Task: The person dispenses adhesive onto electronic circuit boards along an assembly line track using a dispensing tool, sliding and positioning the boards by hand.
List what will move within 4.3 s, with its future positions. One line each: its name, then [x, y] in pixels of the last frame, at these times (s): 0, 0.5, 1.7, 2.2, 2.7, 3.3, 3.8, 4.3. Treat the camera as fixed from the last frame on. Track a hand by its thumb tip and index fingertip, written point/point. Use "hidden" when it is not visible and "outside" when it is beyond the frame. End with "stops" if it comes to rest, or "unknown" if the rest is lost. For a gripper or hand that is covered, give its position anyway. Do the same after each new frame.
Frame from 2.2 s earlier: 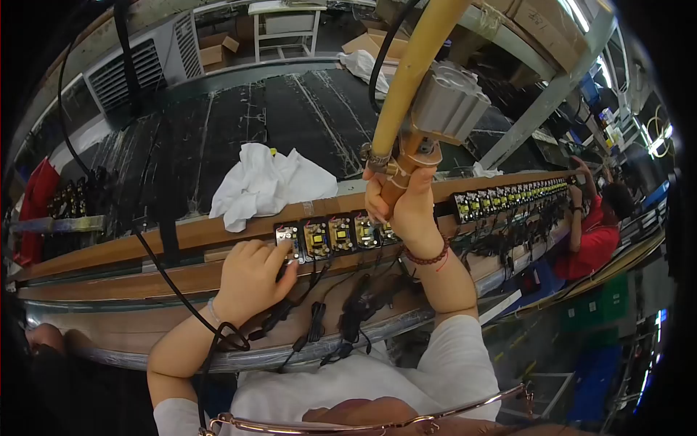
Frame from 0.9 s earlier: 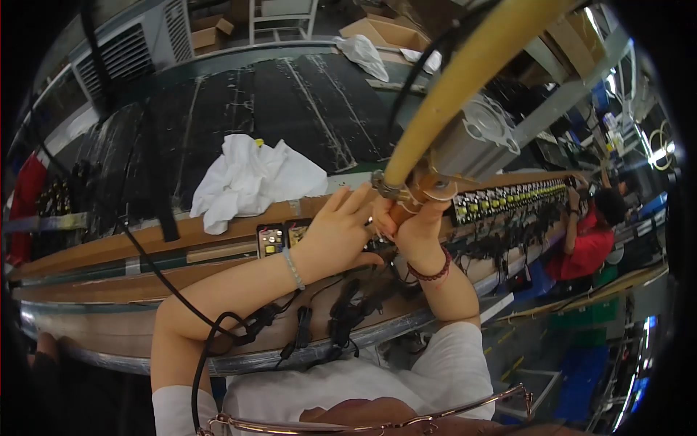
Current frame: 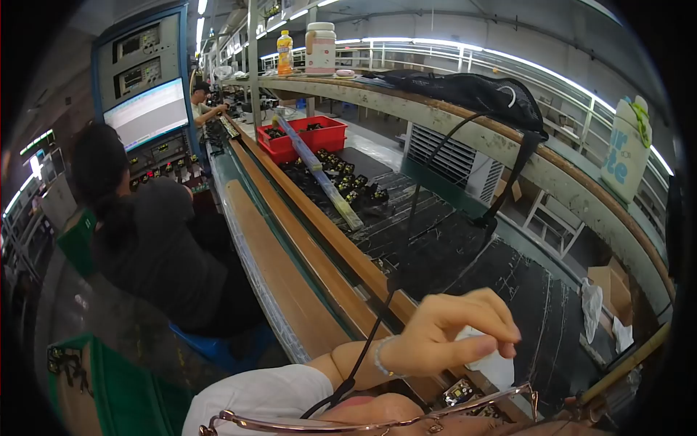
adhesive dispenser gun with yellow hose: [588, 412] [594, 419] [603, 401] [585, 410] stops
left hand: [490, 350]/[510, 342] [446, 379]/[459, 367] [518, 426]/[534, 414] outside outside unknown
right hand: [572, 377]/[541, 340] [562, 407]/[527, 381] [574, 358]/[535, 329] [588, 424]/[566, 395] [590, 417]/[562, 393] [577, 401]/[558, 398] [587, 418]/[560, 395] [585, 421]/[560, 400]

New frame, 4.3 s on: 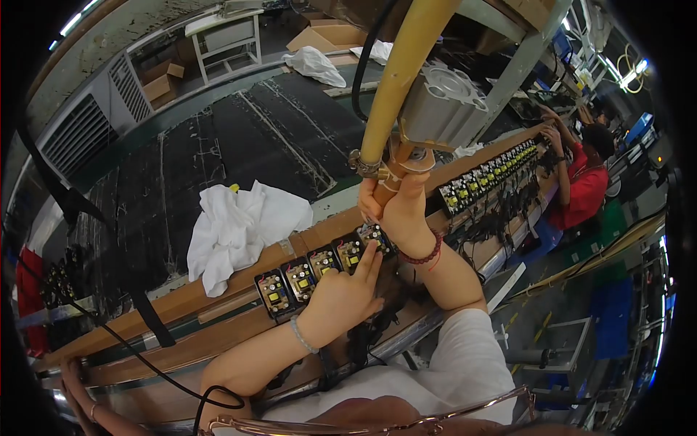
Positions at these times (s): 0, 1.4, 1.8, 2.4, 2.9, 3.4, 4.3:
adhesive dispenser gun with yellow hose: [403, 163] [408, 157] [385, 161] [370, 172] [376, 177] [376, 173] [384, 171]
circuit board in black case with cable: [372, 239] [374, 237] [369, 252] stops
circuit board in black case with cable: hidden [396, 231] [402, 229] [412, 226] stops
left hand: [378, 302]/[373, 258] [377, 299]/[374, 257] [378, 309]/[358, 273] stops
right hand: [431, 179]/[361, 183] [395, 157]/[375, 178] [421, 173]/[332, 184] [403, 183]/[331, 195] [410, 192]/[332, 195] [408, 190]/[337, 198] [413, 185]/[345, 189]

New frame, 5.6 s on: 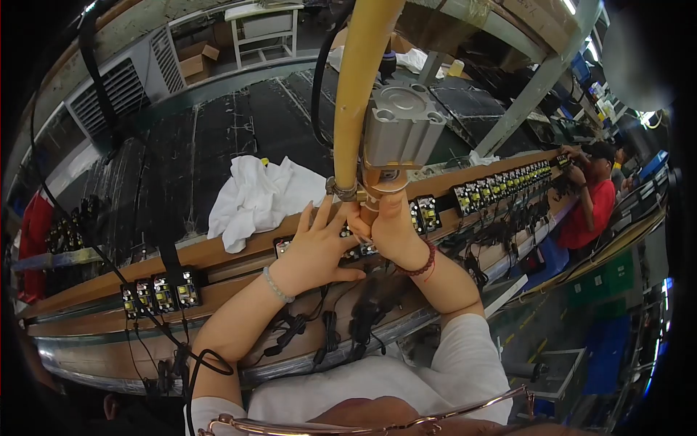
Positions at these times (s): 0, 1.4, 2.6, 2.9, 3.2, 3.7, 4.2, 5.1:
adhesive dispenser gun with yellow hose: [381, 180] [367, 190] [391, 158] [376, 156] [370, 160] [368, 161] [376, 153] [381, 155]
crumpled white cloth: [264, 196] [264, 196] [264, 196] [265, 194] [260, 187] [247, 181] [251, 189] [263, 187]
left hand: [360, 277]/[359, 240] [337, 279]/[339, 236] [291, 213]/[272, 199] [242, 221]/[224, 228] [243, 207]/[234, 214] [242, 202]/[229, 205] [179, 186]/[180, 200] [219, 196]/[213, 215]
right hand: [344, 215]/[344, 190] [398, 207]/[320, 199] [435, 168]/[332, 173] [415, 166]/[324, 170] [400, 169]/[318, 172] [354, 165]/[328, 168] [404, 164]/[329, 165] [344, 180]/[346, 166]

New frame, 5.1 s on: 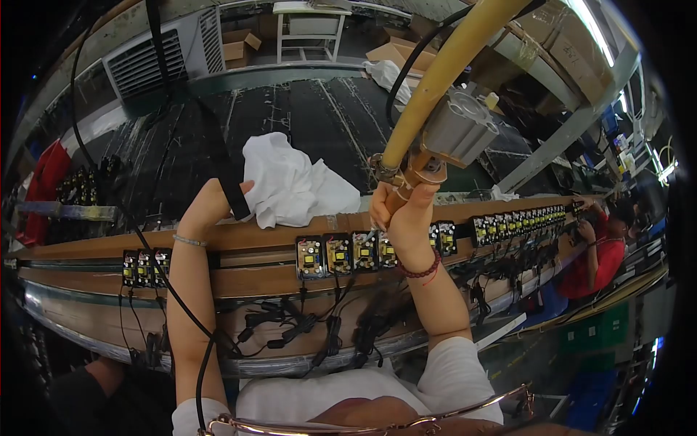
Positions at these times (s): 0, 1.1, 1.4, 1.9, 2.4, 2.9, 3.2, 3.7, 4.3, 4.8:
adhesive dispenser gun with yellow hose: [419, 174] [437, 179] [434, 187] [443, 182] [424, 184] [427, 182] [430, 182] [442, 175] stops
crumpled white cloth: [294, 183] [285, 168] [287, 171] [297, 178] [268, 177] [277, 182] [290, 189] [316, 175] [303, 177] [303, 177]
circuit board in black case with cable: [310, 256] [310, 256] [310, 256] [310, 256] [310, 256] [310, 256] [310, 256] [310, 256] [311, 258] [351, 250]
circuit board in black case with cable: [339, 254] [339, 254] [339, 254] [339, 254] [339, 254] [339, 254] [339, 254] [339, 254] [338, 254] [376, 248]
circuit board in black case with cable: [365, 251] [365, 251] [365, 251] [365, 251] [365, 251] [365, 251] [365, 251] [365, 251] [364, 251] [399, 243]
circuit board in black case with cable: [432, 239] [432, 239] [432, 239] [432, 239] [432, 239] [432, 239] [432, 239] [432, 239] [415, 249] hidden
left hand: [250, 183]/[240, 201] [237, 162]/[230, 183] [234, 169]/[227, 187] [247, 171]/[234, 188] [266, 176]/[255, 215] [287, 188]/[270, 216] [290, 201]/[281, 234] [296, 148]/[294, 149] [307, 258]/[298, 239] [377, 300]/[373, 252]
right hand: [380, 192]/[385, 179] [473, 190]/[390, 168] [466, 193]/[384, 174] [472, 198]/[386, 171] [461, 196]/[379, 178] [460, 196]/[377, 178] [463, 196]/[378, 179] [470, 188]/[390, 174] [474, 182]/[392, 167] [467, 182]/[390, 165]

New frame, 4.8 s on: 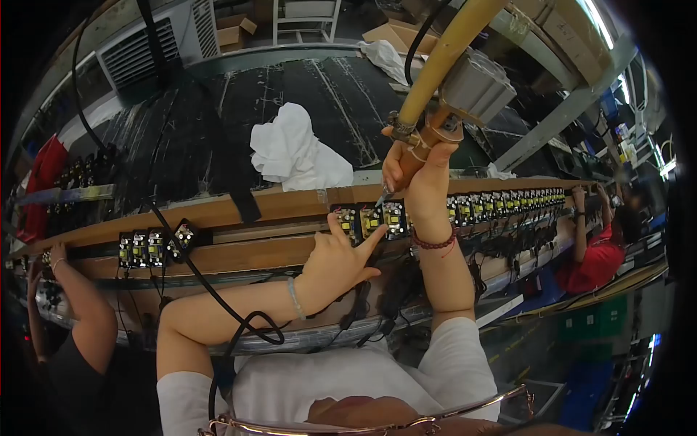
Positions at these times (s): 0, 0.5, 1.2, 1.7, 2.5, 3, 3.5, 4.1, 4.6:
adhesive dispenser gun with yellow hose: [431, 136] [420, 148] [418, 150] [423, 150] [425, 152] [430, 152] [429, 139] [401, 156] [403, 173]
left hand: [372, 273]/[367, 224] [388, 277]/[374, 224] [382, 269]/[372, 226] [380, 268]/[373, 225] [379, 267]/[372, 225] [382, 266]/[374, 223] [370, 245]/[368, 221] [365, 259]/[358, 233] [366, 256]/[364, 227]
right hand: [458, 146]/[382, 133] [446, 160]/[372, 146] [454, 161]/[381, 169] [434, 151]/[388, 144] [454, 163]/[387, 162] [457, 160]/[394, 163] [429, 132]/[407, 126] [417, 158]/[369, 151] [433, 181]/[365, 191]

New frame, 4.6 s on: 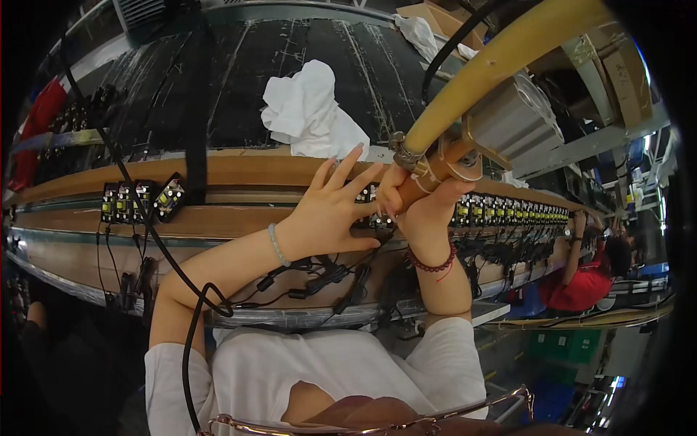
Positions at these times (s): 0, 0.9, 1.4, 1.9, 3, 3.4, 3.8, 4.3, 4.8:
adhesive dispenser gun with yellow hose: [444, 169] [470, 158] [492, 162] [435, 162] [460, 138] [435, 127] stops
circuit board in black case with cable: [367, 202] [350, 205] [349, 206] [340, 203] [351, 203] stops
left hand: [373, 243]/[376, 211] [337, 244]/[356, 197] [341, 238]/[356, 199] [345, 236]/[354, 201] [348, 236]/[358, 197] stops
right hand: [481, 190]/[392, 177] [521, 185]/[412, 144] [543, 192]/[429, 128] [479, 203]/[363, 144] [519, 166]/[395, 122] [469, 150]/[377, 120] [476, 155]/[380, 131] [476, 152]/[380, 121] [476, 151]/[387, 136]

